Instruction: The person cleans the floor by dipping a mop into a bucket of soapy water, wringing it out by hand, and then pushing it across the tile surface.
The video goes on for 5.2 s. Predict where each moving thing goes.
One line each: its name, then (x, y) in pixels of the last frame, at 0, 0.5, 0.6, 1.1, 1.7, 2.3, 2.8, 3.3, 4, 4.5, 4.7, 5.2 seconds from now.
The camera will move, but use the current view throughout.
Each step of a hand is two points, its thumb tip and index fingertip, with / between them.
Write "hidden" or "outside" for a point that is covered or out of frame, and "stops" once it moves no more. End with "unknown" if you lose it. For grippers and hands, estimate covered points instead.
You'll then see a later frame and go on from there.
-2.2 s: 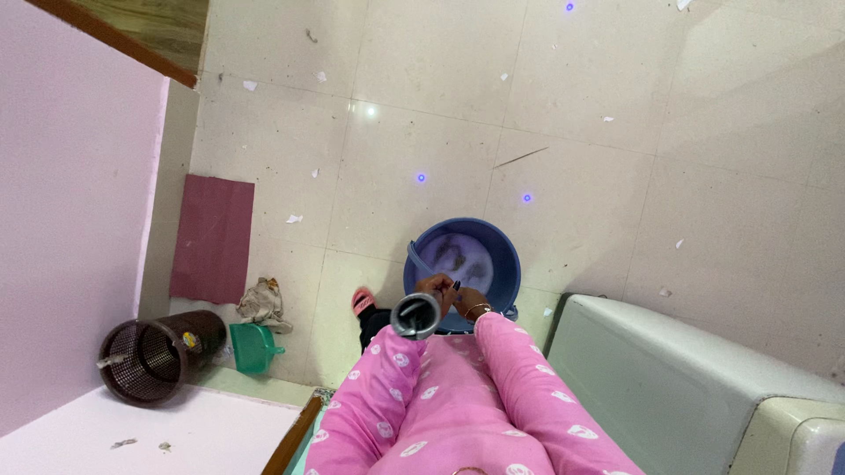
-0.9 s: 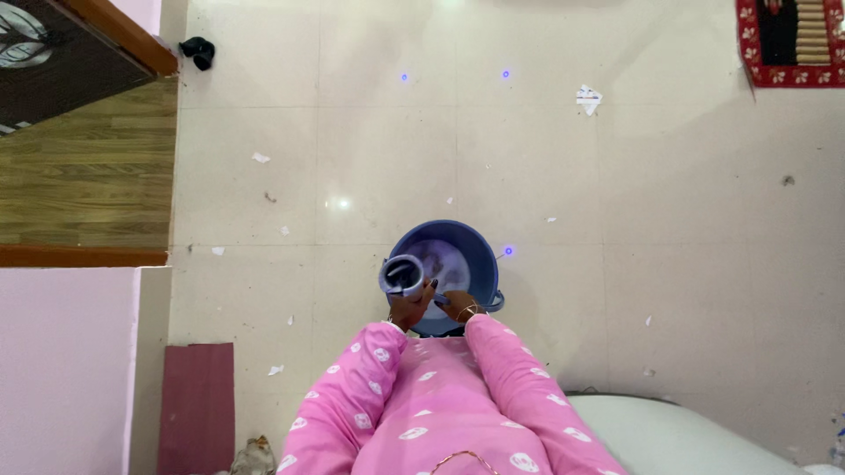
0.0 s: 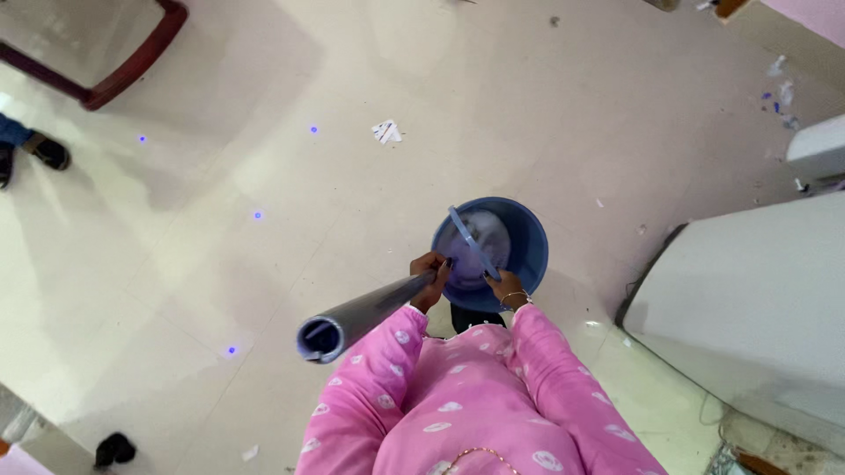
blue plastic bucket: (490, 253) (522, 190) (535, 180) (573, 121) (608, 4) outside outside outside outside outside outside outside
string mop with gray handle: (407, 288) (460, 160) (471, 144) (513, 30) outside outside outside outside outside outside outside outside
left hand: (448, 260)/(447, 268) (502, 163)/(498, 171) (512, 150)/(508, 160) (549, 54)/(544, 61) outside outside outside outside outside outside outside outside
right hand: (480, 270)/(493, 265) (503, 197)/(508, 200) (513, 189)/(518, 197) (554, 112)/(556, 127) (587, 2)/(592, 15) outside outside outside outside outside outside outside

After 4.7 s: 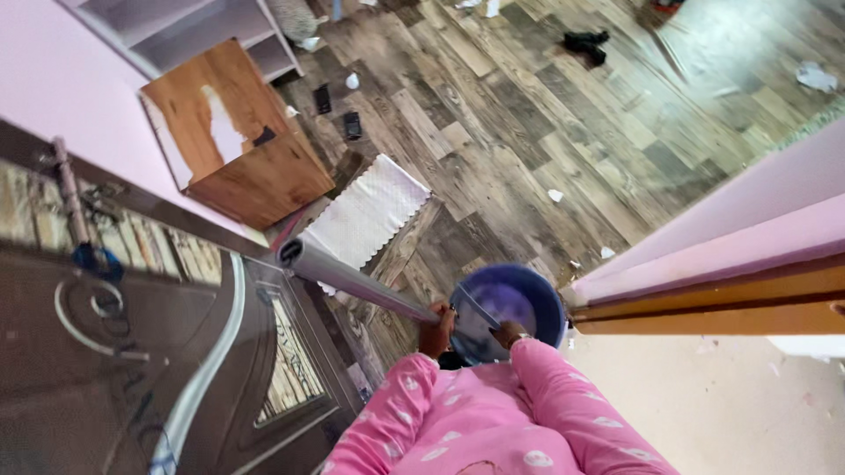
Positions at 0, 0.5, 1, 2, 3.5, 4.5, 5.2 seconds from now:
blue plastic bucket: (507, 311) (459, 263) (475, 228) (590, 159) (728, 32) outside outside
string mop with gray handle: (411, 309) (408, 262) (435, 198) (537, 63) outside outside outside
left hand: (455, 308)/(452, 315) (439, 269)/(435, 272) (466, 202)/(464, 206) (570, 81)/(566, 86) outside outside outside
right hand: (482, 327)/(491, 328) (444, 289)/(455, 287) (465, 246)/(471, 247) (559, 155)/(568, 163) (700, 27)/(703, 37) outside outside

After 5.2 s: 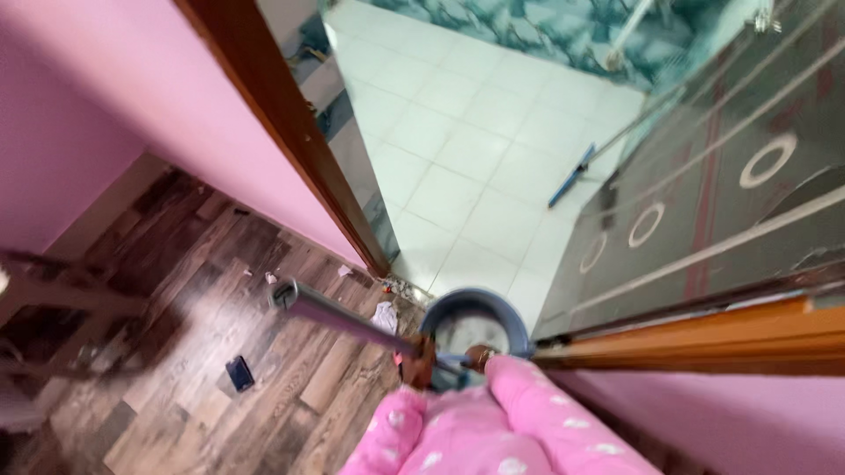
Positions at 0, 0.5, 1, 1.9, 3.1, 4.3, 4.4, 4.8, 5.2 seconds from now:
blue plastic bucket: (473, 335) (478, 264) (502, 235) (500, 138) (466, 42) (395, 2) outside (393, 9) (390, 23)
string mop with gray handle: (391, 340) (403, 256) (437, 199) (428, 94) (421, 46) outside (362, 12) (380, 10) (385, 17)
left hand: (434, 338)/(437, 346) (440, 259)/(437, 265) (469, 206)/(466, 213) (455, 102)/(455, 109) (443, 35)/(444, 38) outside outside/(379, 1) outside (387, 2)/(387, 4)
right hand: (463, 363)/(470, 360) (463, 293)/(471, 297) (481, 250)/(490, 254) (480, 161)/(488, 167) (465, 68)/(471, 72) (408, 21)/(414, 25) (404, 18)/(408, 22) (397, 28)/(404, 31) (390, 37)/(397, 40)

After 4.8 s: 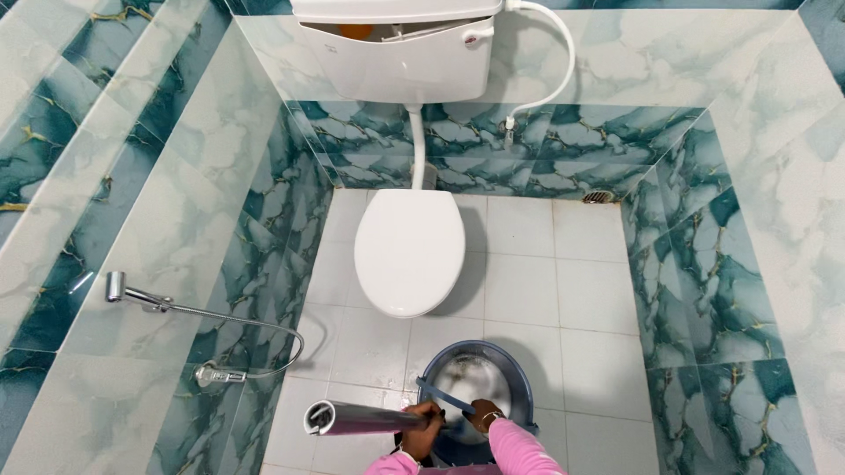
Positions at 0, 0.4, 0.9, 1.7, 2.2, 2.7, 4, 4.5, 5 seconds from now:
blue plastic bucket: (475, 397) (477, 386) stops
string mop with gray handle: (403, 421) (404, 427) (408, 449) (434, 450) (410, 419) (397, 431) (382, 437) (363, 410) (371, 395)
left hand: (444, 413)/(439, 419) (443, 410)/(442, 411) (433, 432)/(434, 425) (463, 428)/(451, 426) (445, 425)/(440, 419) (430, 452)/(423, 440) (421, 450)/(412, 445) (388, 426)/(389, 421) (408, 398)/(401, 403)
right hand: (457, 412)/(468, 416) (464, 388)/(473, 393) (471, 393)/(477, 390) (438, 409)/(443, 412) (442, 408)/(447, 405) (440, 397)/(450, 409) (415, 422)/(427, 422) (398, 418)/(404, 409) (400, 403)/(402, 389)

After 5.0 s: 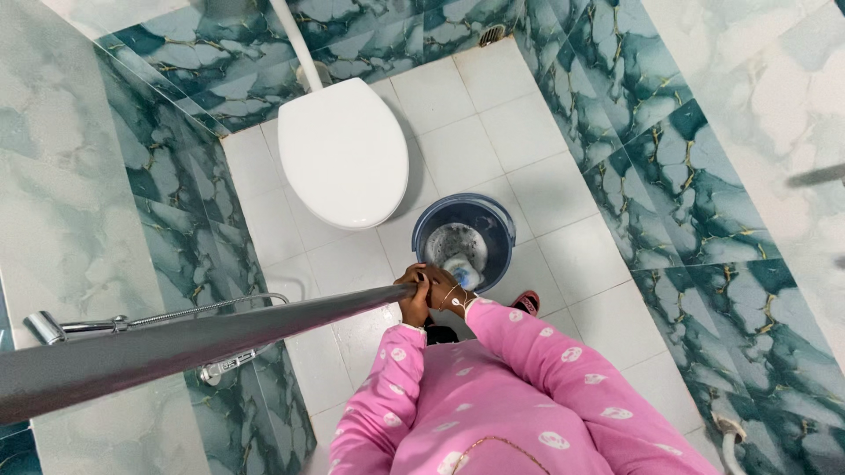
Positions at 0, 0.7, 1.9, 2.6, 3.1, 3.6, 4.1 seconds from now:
string mop with gray handle: (389, 294) (363, 304) (381, 280) (392, 277) (396, 260) (394, 283) (417, 279)
left hand: (426, 276)/(422, 284) (397, 289)/(394, 300) (418, 265)/(419, 271) (427, 260)/(423, 262) (430, 241)/(432, 248) (432, 259)/(426, 269) (446, 255)/(443, 258)
right hand: (416, 288)/(412, 276) (417, 286)/(419, 284) (417, 267)/(419, 258) (419, 269)/(417, 270) (429, 257)/(424, 248) (432, 265)/(432, 257) (439, 261)/(436, 247)

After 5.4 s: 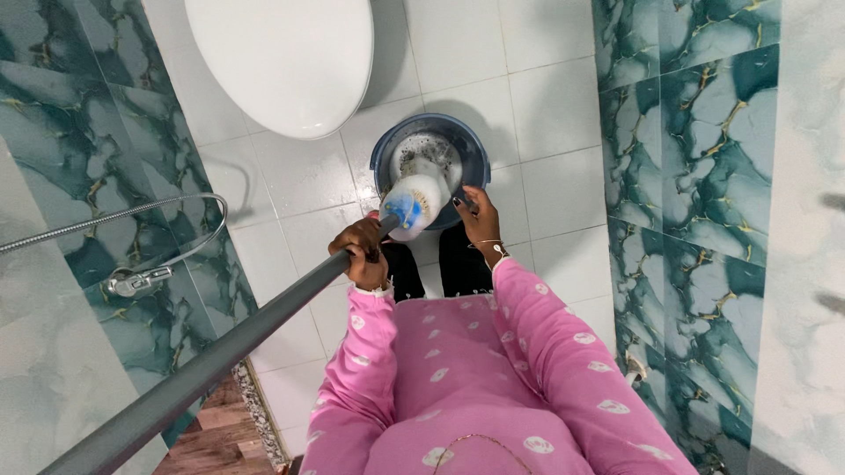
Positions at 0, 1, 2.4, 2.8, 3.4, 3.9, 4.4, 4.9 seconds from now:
string mop with gray handle: (335, 265) (334, 266) (353, 267) (354, 263) (356, 266) stops
left hand: (354, 248)/(363, 247) (328, 275)/(348, 271) (359, 275)/(363, 271) (361, 269)/(363, 268) (363, 275)/(366, 270) (366, 262)/(368, 267) (364, 268)/(366, 272) (368, 270)/(369, 273)
right hand: (456, 204)/(465, 190) (454, 178)/(440, 181) (420, 201)/(421, 194) (421, 203)/(421, 193) (414, 204)/(419, 206) (433, 205)/(440, 204) (450, 186)/(457, 190) (422, 199)/(424, 202)

